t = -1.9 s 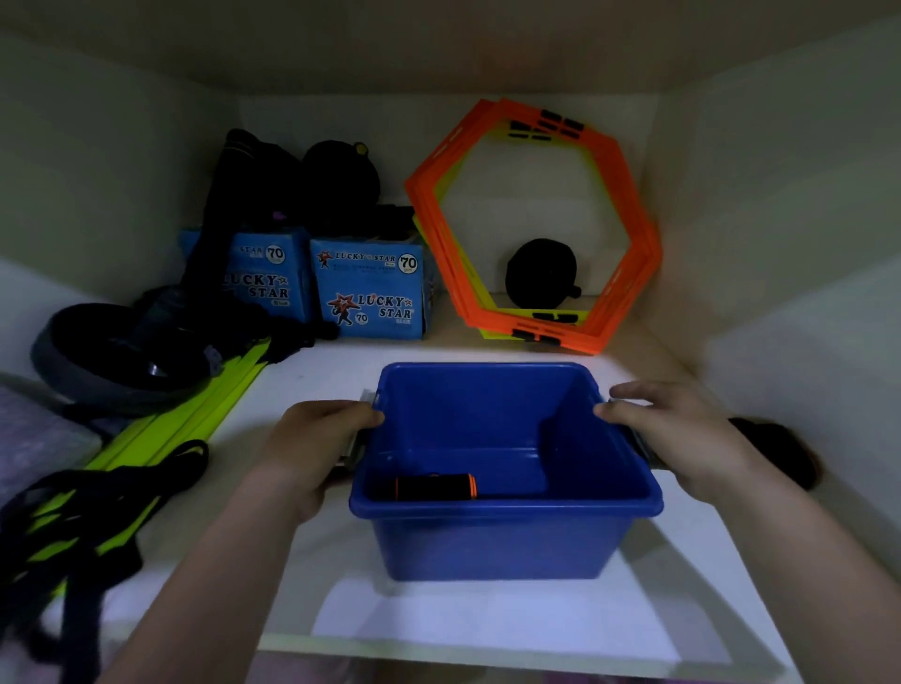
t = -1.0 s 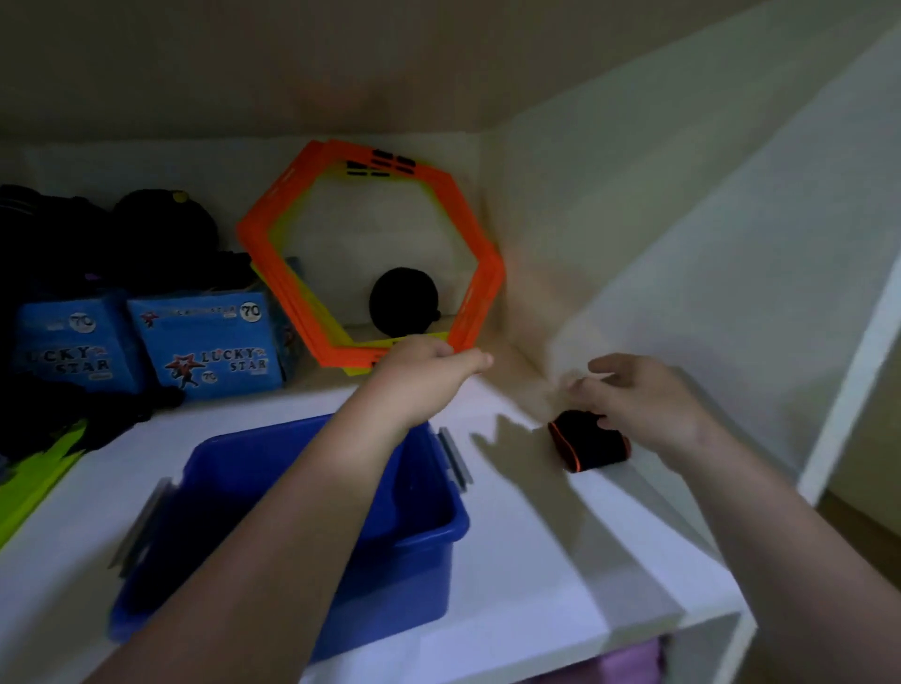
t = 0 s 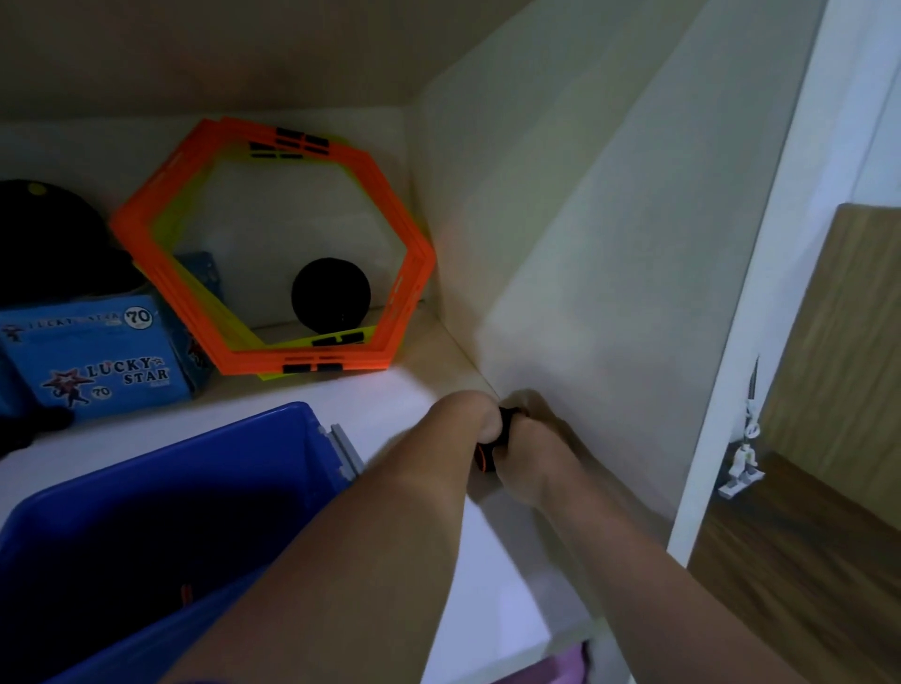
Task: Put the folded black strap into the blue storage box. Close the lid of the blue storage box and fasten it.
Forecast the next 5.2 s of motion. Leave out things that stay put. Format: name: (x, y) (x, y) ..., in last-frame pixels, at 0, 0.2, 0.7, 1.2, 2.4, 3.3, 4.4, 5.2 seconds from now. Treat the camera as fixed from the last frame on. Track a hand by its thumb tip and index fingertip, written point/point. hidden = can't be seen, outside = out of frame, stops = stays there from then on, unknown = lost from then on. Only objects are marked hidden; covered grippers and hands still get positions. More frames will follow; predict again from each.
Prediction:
blue plastic storage box: (162, 543) (162, 543) (162, 543) (162, 543) (189, 519) (223, 499) (211, 563) outside
folded black strap with orange trim: (494, 439) (494, 439) (435, 383) (130, 422) (106, 587) (3, 633) (3, 633) hidden
left hand: (483, 438)/(476, 443) (484, 429)/(473, 442) (411, 375)/(419, 369) (159, 394)/(182, 354) outside (48, 441)/(62, 446) (72, 445)/(63, 422) unknown
right hand: (497, 435)/(495, 430) (496, 443)/(499, 434) (468, 366)/(464, 361) (264, 391)/(244, 361) (241, 515)/(247, 493) (317, 435)/(339, 406) (286, 427)/(316, 380) unknown

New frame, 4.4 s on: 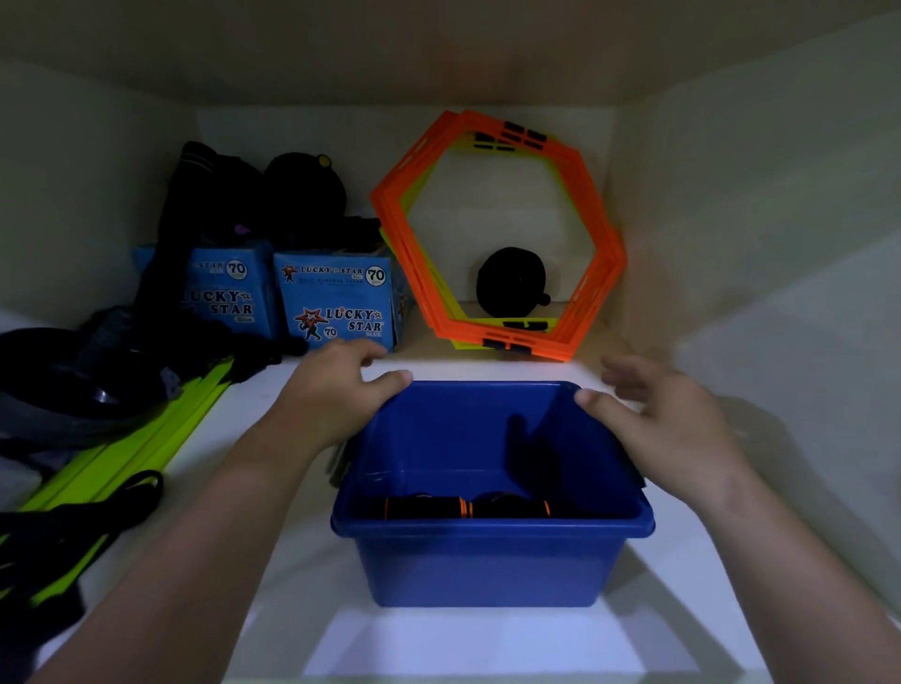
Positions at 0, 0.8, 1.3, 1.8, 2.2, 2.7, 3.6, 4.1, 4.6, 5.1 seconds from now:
blue plastic storage box: (490, 491) (486, 559) stops
blue box lid with handle: hidden hidden hidden hidden hidden hidden hidden (567, 225) (494, 408) (485, 447)
left hand: (408, 366)/(386, 348) outside unknown
right hand: (584, 390)/(598, 355) outside outside outside unknown

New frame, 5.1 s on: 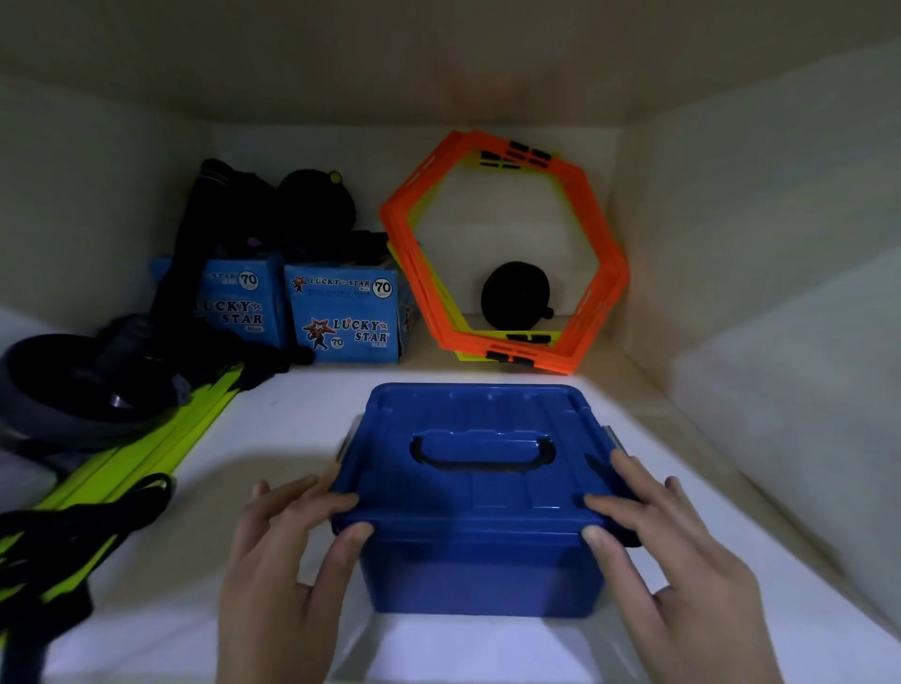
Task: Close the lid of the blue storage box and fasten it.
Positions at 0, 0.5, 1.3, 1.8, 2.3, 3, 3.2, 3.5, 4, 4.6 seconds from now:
blue box lid with handle: (481, 454) (483, 460) (489, 459) (496, 459) (503, 482) (498, 486) (495, 486) (494, 486) (497, 488) (479, 453)
left hand: (366, 529)/(360, 502) (367, 541)/(359, 516) (498, 494)/(482, 411) (515, 487)/(498, 401) (609, 501)/(572, 426) (614, 506)/(566, 408) (613, 508)/(565, 408) (611, 506)/(567, 409) (617, 504)/(567, 408) (407, 414)/(390, 376)
right hand: (596, 533)/(585, 505) (596, 547)/(583, 520) (496, 489)/(494, 414) (664, 418)/(646, 422) (628, 463)/(617, 467) (624, 445)/(567, 440) (598, 438)/(587, 446) (592, 444)/(581, 450) (597, 440)/(570, 455) (535, 460)/(538, 410)

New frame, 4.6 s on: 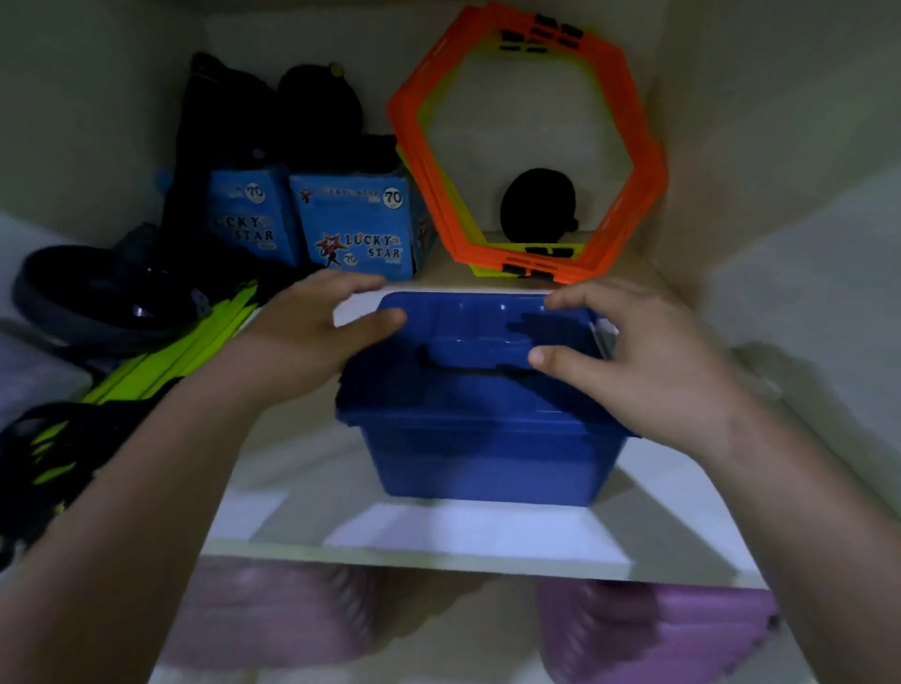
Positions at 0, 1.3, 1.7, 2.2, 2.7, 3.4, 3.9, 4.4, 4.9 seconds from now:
blue plastic storage box: (490, 458) (490, 458) (490, 458) (490, 458) (489, 457) (462, 424) (403, 382) (355, 352) (327, 330)
blue box lid with handle: (486, 360) (486, 360) (486, 360) (486, 360) (490, 359) (465, 337) (410, 308) (362, 288) (334, 272)
left hand: (404, 309)/(389, 275) (386, 344)/(379, 360) (417, 356)/(408, 341) (403, 435)/(351, 322) (407, 431)/(360, 340) (382, 388)/(339, 320) (326, 344)/(293, 291) (281, 316)/(253, 272) (254, 292)/(232, 259)
right hand: (535, 352)/(542, 304) (454, 392)/(468, 324) (469, 371)/(477, 348) (606, 434)/(635, 332) (595, 430)/(626, 345) (543, 393)/(576, 318) (459, 343)/(481, 288) (384, 308)/(422, 267) (356, 287)/(395, 250)

